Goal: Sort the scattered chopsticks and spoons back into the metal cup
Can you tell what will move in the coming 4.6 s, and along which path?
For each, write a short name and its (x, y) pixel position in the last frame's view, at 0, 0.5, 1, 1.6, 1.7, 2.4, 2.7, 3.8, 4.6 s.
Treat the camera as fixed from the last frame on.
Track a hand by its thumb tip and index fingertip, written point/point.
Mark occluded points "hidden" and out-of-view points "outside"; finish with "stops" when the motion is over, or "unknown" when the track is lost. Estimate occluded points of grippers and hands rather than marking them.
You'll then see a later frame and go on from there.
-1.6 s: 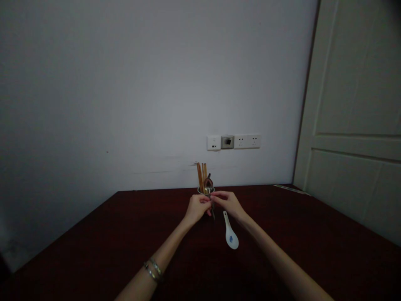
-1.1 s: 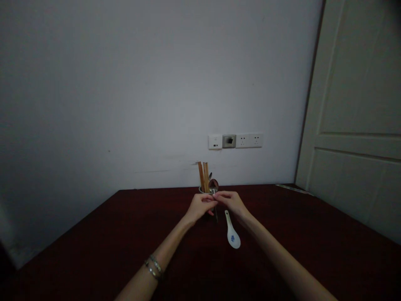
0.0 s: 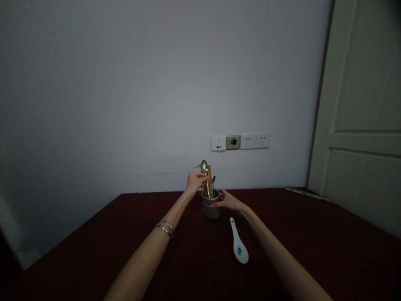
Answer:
oval metal spoon: (206, 177) (208, 177) (210, 184) stops
left hand: (209, 177)/(207, 177) (211, 179)/(209, 178) (213, 187)/(212, 190) (211, 193)/(209, 194) (211, 193)/(209, 194) (210, 195)/(209, 190) (210, 195)/(208, 190) (185, 207)/(186, 205) (183, 209)/(185, 210)
right hand: (213, 206)/(213, 190) (211, 210)/(210, 194) (210, 211)/(211, 195) (211, 211)/(212, 196) (211, 211)/(211, 196) (210, 212)/(210, 195) (210, 211)/(210, 195) (230, 214)/(228, 208) (233, 224)/(230, 222)

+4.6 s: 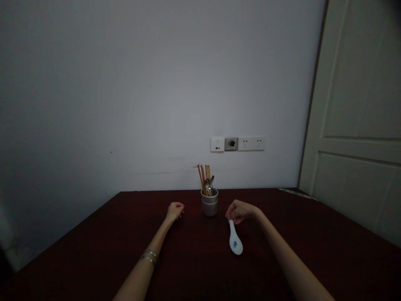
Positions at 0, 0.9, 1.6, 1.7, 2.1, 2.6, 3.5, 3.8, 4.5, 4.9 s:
white ceramic spoon with blue pattern: (234, 238) (217, 201) (211, 185) (210, 184) (210, 184) (207, 185) (203, 186) (204, 188) (205, 193) (205, 192)
left hand: (183, 207)/(185, 208) (194, 188)/(196, 198) (202, 185)/(201, 195) (200, 182)/(200, 192) (207, 169)/(208, 173) unknown
right hand: (230, 220)/(227, 218) (224, 184)/(223, 183) (226, 183)/(228, 182) (225, 186)/(226, 185) (213, 204)/(213, 200) (238, 199)/(239, 201) (240, 200)/(241, 201) stops

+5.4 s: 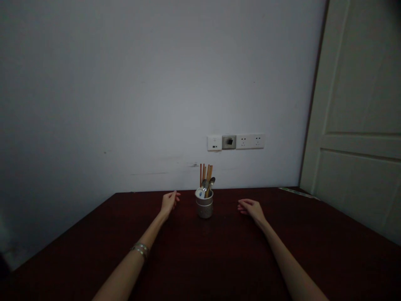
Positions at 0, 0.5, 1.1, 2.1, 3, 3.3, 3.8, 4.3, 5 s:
left hand: (177, 191)/(180, 195) (176, 199)/(180, 208) (176, 200)/(180, 208) (196, 208)/(193, 194) (196, 215)/(195, 198) (185, 214)/(185, 200) (186, 217)/(186, 207) (186, 217)/(186, 208) (186, 217)/(187, 210)
right hand: (238, 201)/(239, 202) (237, 203)/(237, 204) (235, 205)/(234, 208) (224, 210)/(223, 199) (212, 215)/(212, 196) (231, 214)/(230, 200) (235, 216)/(235, 212) stops

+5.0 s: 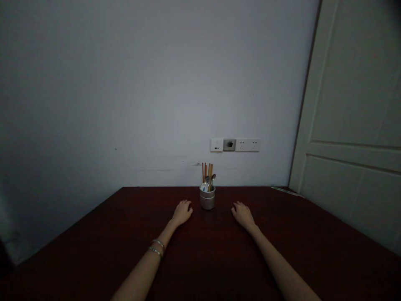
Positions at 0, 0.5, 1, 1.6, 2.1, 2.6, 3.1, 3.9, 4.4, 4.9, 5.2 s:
metal cup: (207, 198) (207, 198) (208, 198) (208, 198) (203, 200) (166, 205) (151, 211) stops
left hand: (191, 208)/(191, 203) (191, 208)/(190, 200) (210, 199)/(199, 187) (213, 194)/(205, 186) (208, 196)/(201, 188) (170, 200)/(163, 193) (155, 205)/(148, 198) (155, 212)/(147, 197) (135, 213)/(137, 206) stops
right hand: (234, 208)/(234, 204) (234, 208)/(234, 204) (234, 207)/(234, 205) (234, 207)/(234, 205) (234, 208)/(234, 205) (233, 209)/(234, 206) (233, 209)/(234, 206) (233, 209)/(234, 206) (226, 207)/(225, 199) (166, 190)/(163, 188) (152, 191)/(150, 190)

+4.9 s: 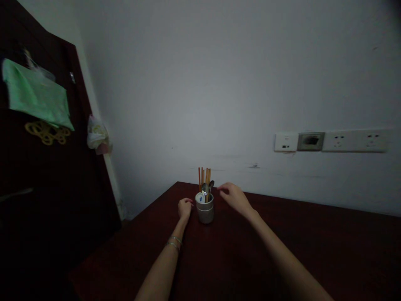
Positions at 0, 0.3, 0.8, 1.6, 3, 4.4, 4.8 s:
white ceramic spoon with blue pattern: (200, 198) (200, 198) (200, 199) (202, 194) (204, 174) (184, 210) (184, 209)
left hand: (190, 204)/(193, 202) (189, 204)/(192, 202) (189, 206)/(194, 203) (190, 205)/(194, 203) (190, 164)/(192, 166) (181, 194)/(183, 199) (184, 195)/(183, 201)
right hand: (221, 192)/(217, 188) (206, 190)/(203, 189) (202, 193)/(199, 192) (204, 188)/(202, 187) (214, 180)/(214, 182) (220, 179)/(219, 183) (214, 187)/(214, 182)

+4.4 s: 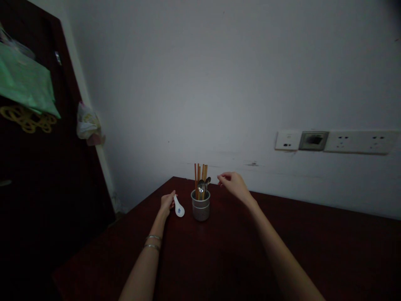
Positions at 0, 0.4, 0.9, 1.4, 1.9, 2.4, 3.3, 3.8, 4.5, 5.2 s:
long thin round-bowled metal spoon: (207, 183) (207, 183) (206, 184) (209, 185) (208, 188) (212, 186) (223, 185) (207, 173) (227, 175) (218, 194)
right hand: (218, 177)/(217, 181) (211, 184)/(212, 180) (207, 187)/(207, 182) (208, 189)/(209, 183) (211, 185)/(209, 185) (216, 175)/(213, 175) (226, 161)/(223, 161) (208, 179)/(206, 168) (222, 182)/(223, 187) (222, 202)/(222, 207)

